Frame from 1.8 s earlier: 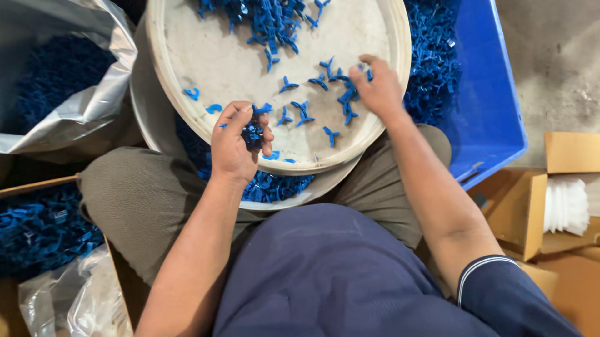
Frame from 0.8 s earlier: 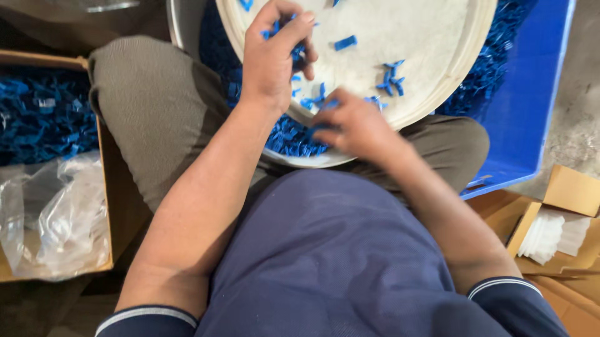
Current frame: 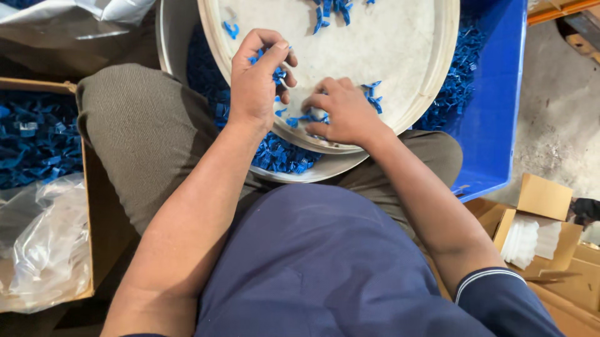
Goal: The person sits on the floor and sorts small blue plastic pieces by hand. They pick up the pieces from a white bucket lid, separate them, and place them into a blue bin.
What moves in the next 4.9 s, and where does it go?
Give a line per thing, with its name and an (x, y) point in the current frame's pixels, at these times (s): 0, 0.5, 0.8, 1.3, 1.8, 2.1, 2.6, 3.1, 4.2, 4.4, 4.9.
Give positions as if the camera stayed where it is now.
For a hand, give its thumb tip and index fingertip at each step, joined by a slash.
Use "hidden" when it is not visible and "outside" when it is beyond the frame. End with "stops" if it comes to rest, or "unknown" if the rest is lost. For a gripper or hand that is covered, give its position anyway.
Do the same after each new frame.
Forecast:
handful of blue plastic pieces: (275, 71) (281, 73) (280, 70) (279, 70) (275, 94) (278, 89) (261, 70) (247, 68) (263, 10) outside outside
small cluster of blue plastic pieces: (342, 105) (351, 111) (353, 114) (349, 106) (341, 112) (338, 107) (335, 106) (319, 116) hidden hidden hidden
pile of blue plastic pieces: (332, 9) (332, 9) (332, 9) (332, 9) (332, 9) (332, 9) (332, 9) (332, 9) (332, 9) (332, 9) outside
left hand: (284, 45)/(283, 48) (291, 49)/(290, 53) (289, 44)/(290, 50) (290, 48)/(288, 52) (297, 95)/(294, 99) (300, 84)/(295, 91) (284, 55)/(280, 64) (256, 39)/(256, 48) outside outside outside
right hand: (312, 128)/(311, 110) (324, 130)/(333, 121) (334, 137)/(339, 130) (347, 126)/(353, 114) (336, 125)/(338, 104) (332, 123)/(331, 93) (335, 107)/(329, 99) (309, 136)/(301, 125) (322, 130)/(316, 120) (347, 122)/(343, 111) outside

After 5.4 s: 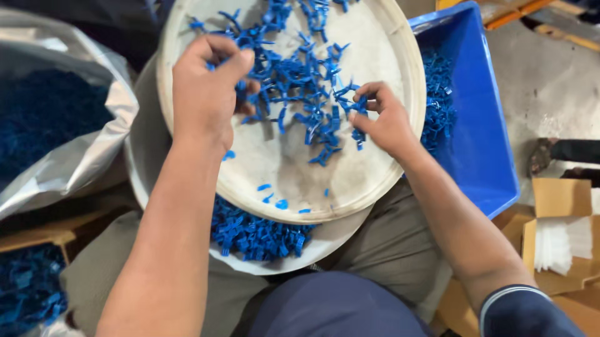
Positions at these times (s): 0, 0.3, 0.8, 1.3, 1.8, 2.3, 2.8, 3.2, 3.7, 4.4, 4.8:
handful of blue plastic pieces: (234, 82) (283, 113) (304, 123) (283, 119) (257, 115) (267, 120) (305, 151) (306, 147) (306, 139) (300, 132) (299, 144)
left hand: (250, 54)/(240, 58) (308, 110)/(301, 113) (334, 128)/(327, 127) (346, 126)/(341, 127) (277, 95)/(280, 95) (287, 111)/(280, 112) (321, 162)/(314, 161) (300, 150)/(292, 155) (329, 136)/(319, 139) (311, 123)/(309, 118) (325, 144)/(319, 143)
right hand: (349, 118)/(352, 98) (355, 104)/(354, 95) (344, 153)/(342, 141) (292, 143)/(289, 131) (334, 128)/(330, 122) (331, 145)/(325, 131) (349, 156)/(346, 147) (341, 136)/(344, 136) (336, 145)/(345, 135) (342, 154)/(340, 143) (340, 136)/(334, 121)

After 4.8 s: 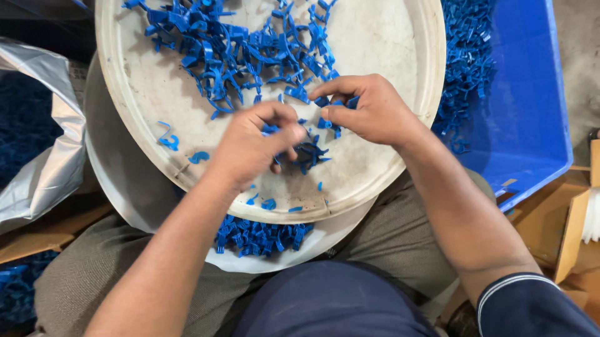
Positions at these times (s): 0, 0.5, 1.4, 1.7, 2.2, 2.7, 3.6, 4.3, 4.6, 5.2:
handful of blue plastic pieces: (272, 136) (273, 140) (251, 115) (276, 134) (281, 132) (266, 122) (242, 99) (261, 110) (269, 113) (257, 123)
left hand: (301, 132)/(296, 130) (294, 124)/(290, 130) (280, 104)/(274, 101) (308, 143)/(295, 128) (299, 114)/(299, 129) (271, 95)/(280, 97) (251, 73)/(250, 73) (296, 107)/(280, 118) (294, 113)/(285, 116) (280, 108)/(276, 96)
right hand: (323, 117)/(315, 98) (351, 78)/(352, 66) (305, 144)/(311, 127) (315, 152)/(315, 141) (303, 135)/(291, 93) (316, 131)/(317, 118) (304, 129)/(306, 109) (308, 123)/(309, 111) (309, 107)/(315, 99) (311, 117)/(318, 106)

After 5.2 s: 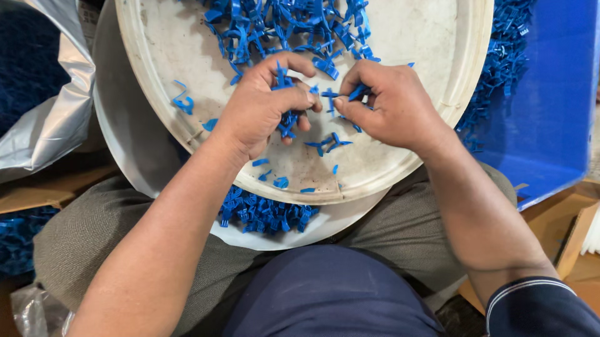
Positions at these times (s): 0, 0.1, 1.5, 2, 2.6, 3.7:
left hand: (312, 92)/(308, 79) (323, 97)/(321, 93) (268, 102)/(252, 56) (281, 120)/(268, 77) (307, 105)/(289, 70) (318, 102)/(305, 114)
right hand: (339, 106)/(348, 95) (334, 109)/(342, 97) (309, 94)/(299, 84) (324, 127)/(322, 115) (321, 102)/(323, 91) (329, 104)/(330, 94)

